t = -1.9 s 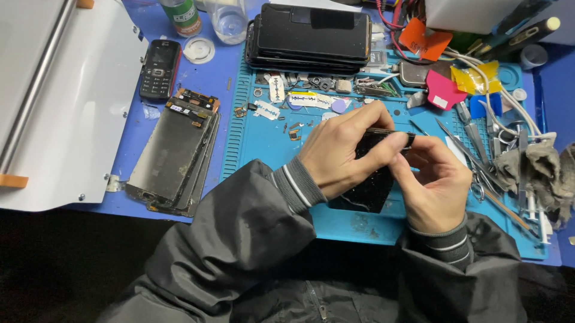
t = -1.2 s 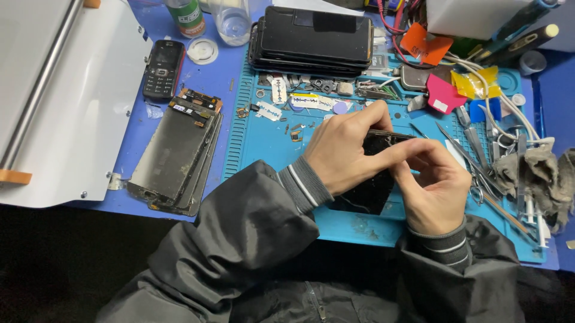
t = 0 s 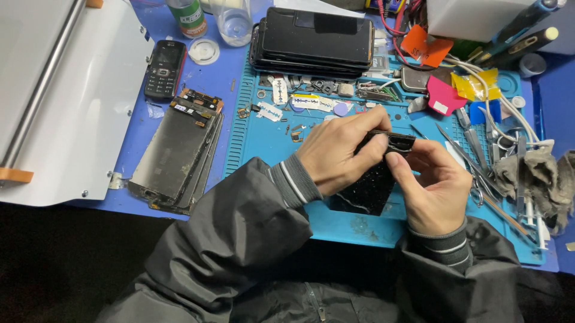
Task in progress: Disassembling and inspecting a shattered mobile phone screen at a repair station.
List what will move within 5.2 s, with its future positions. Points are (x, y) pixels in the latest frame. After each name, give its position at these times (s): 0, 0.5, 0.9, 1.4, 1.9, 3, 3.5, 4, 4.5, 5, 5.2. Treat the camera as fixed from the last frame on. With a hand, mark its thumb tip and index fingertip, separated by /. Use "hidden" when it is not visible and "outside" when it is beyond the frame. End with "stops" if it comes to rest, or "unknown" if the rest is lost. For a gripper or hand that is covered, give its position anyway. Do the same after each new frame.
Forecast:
left hand: (386, 142)/(381, 137) (384, 141)/(382, 135) (395, 144)/(380, 137) (394, 141)/(379, 138) (375, 138)/(382, 132) (385, 146)/(380, 137) (397, 142)/(377, 136) (378, 130)/(381, 130) (380, 132)/(374, 134) (387, 141)/(376, 136) (377, 140)/(377, 137)

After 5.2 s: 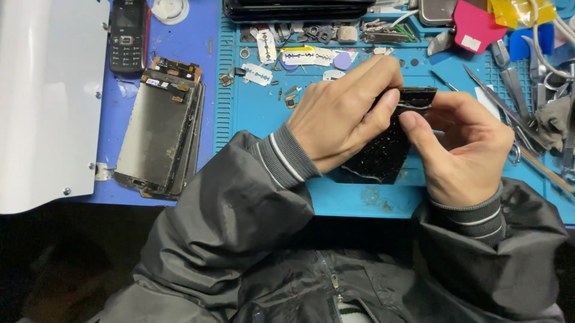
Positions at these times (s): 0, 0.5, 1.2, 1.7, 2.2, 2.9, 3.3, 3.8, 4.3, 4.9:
left hand: (390, 93)/(389, 88) (410, 97)/(387, 89) (408, 96)/(389, 93) (389, 102)/(401, 89) (390, 101)/(396, 87) (399, 95)/(398, 86) (401, 95)/(394, 88) (391, 88)/(386, 84) (393, 90)/(388, 83) (397, 92)/(392, 87)
right hand: (406, 122)/(417, 101) (407, 120)/(416, 100) (408, 120)/(417, 100) (416, 116)/(416, 95) (416, 90)/(402, 108) (415, 97)/(406, 108) (408, 110)/(408, 110) (470, 102)/(477, 53) (474, 96)/(466, 52) (409, 117)/(405, 114)

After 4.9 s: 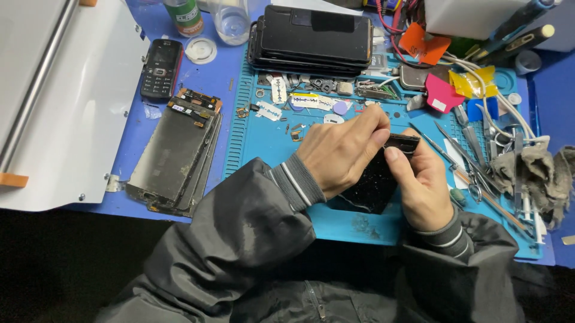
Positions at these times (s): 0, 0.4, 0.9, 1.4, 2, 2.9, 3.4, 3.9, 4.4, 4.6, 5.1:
left hand: (382, 132)/(379, 129) (386, 135)/(381, 132) (385, 135)/(380, 132) (386, 141)/(380, 133) (383, 144)/(366, 140) (387, 147)/(365, 133) (371, 139)/(368, 138) (382, 141)/(361, 149) (385, 150)/(366, 139) (378, 146)/(365, 139) (393, 153)/(367, 132)
right hand: (391, 155)/(388, 153) (396, 144)/(388, 156) (394, 141)/(385, 156) (395, 144)/(385, 158) (384, 160)/(387, 157) (369, 164)/(381, 157) (371, 164)/(381, 154) (371, 164)/(382, 156) (375, 167)/(385, 158) (373, 163)/(382, 153) (382, 169)/(391, 158)

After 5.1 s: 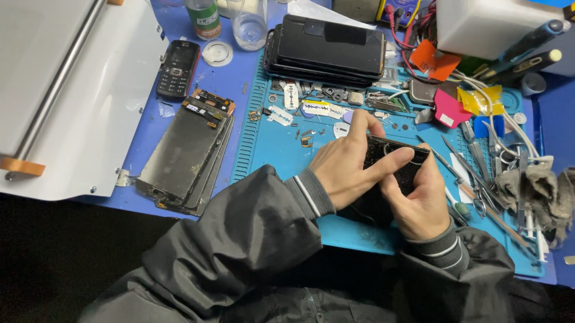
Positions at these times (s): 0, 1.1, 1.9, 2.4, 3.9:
left hand: (403, 157)/(377, 137) (381, 155)/(370, 139) (379, 153)/(381, 144) (385, 153)/(382, 148) (379, 157)/(381, 142)
right hand: (389, 174)/(398, 164) (380, 180)/(390, 161) (380, 175)/(391, 167) (379, 175)/(389, 166) (395, 152)/(397, 154)

